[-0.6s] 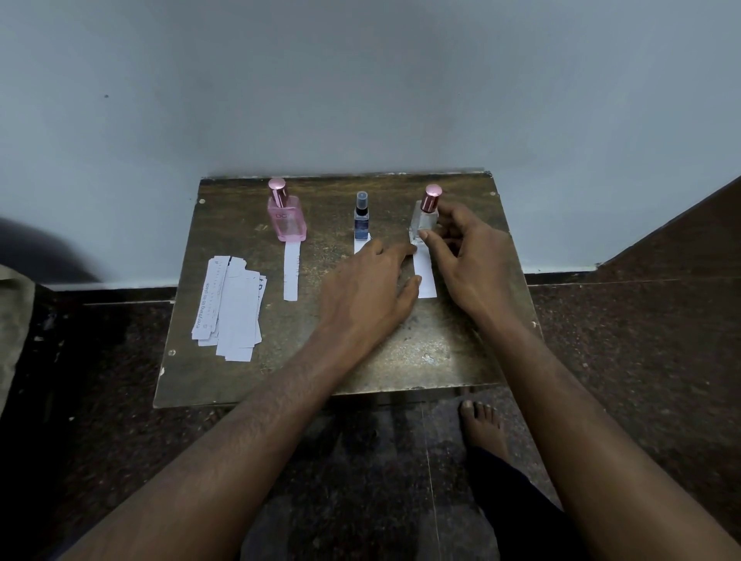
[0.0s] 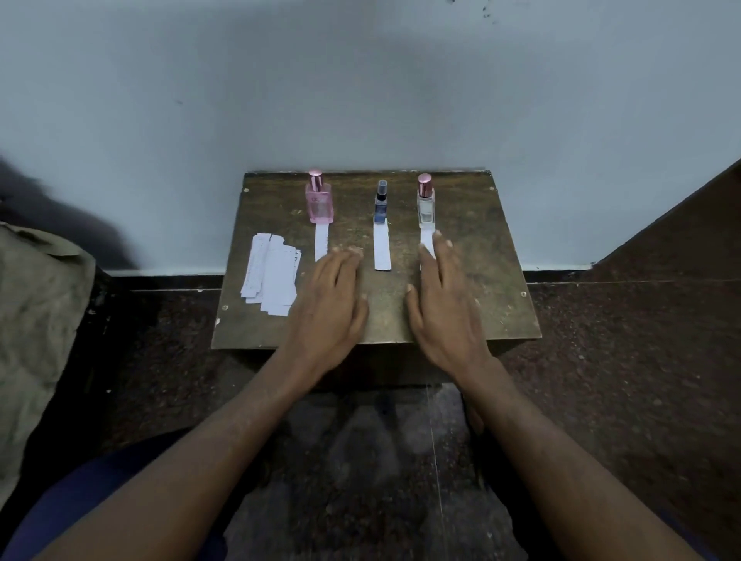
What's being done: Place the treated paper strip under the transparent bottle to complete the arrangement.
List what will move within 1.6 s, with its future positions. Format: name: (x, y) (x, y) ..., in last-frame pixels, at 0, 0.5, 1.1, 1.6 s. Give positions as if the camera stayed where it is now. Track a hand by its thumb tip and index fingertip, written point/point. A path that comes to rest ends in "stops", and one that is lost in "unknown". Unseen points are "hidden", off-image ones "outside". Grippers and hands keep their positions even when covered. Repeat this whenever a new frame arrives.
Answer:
left hand: (361, 294)/(354, 257) (382, 299)/(363, 254) (423, 284)/(415, 255) (435, 293)/(420, 257)
right hand: (415, 284)/(428, 248) (402, 207)/(443, 207) (423, 222)/(436, 205) (429, 222)/(435, 204)

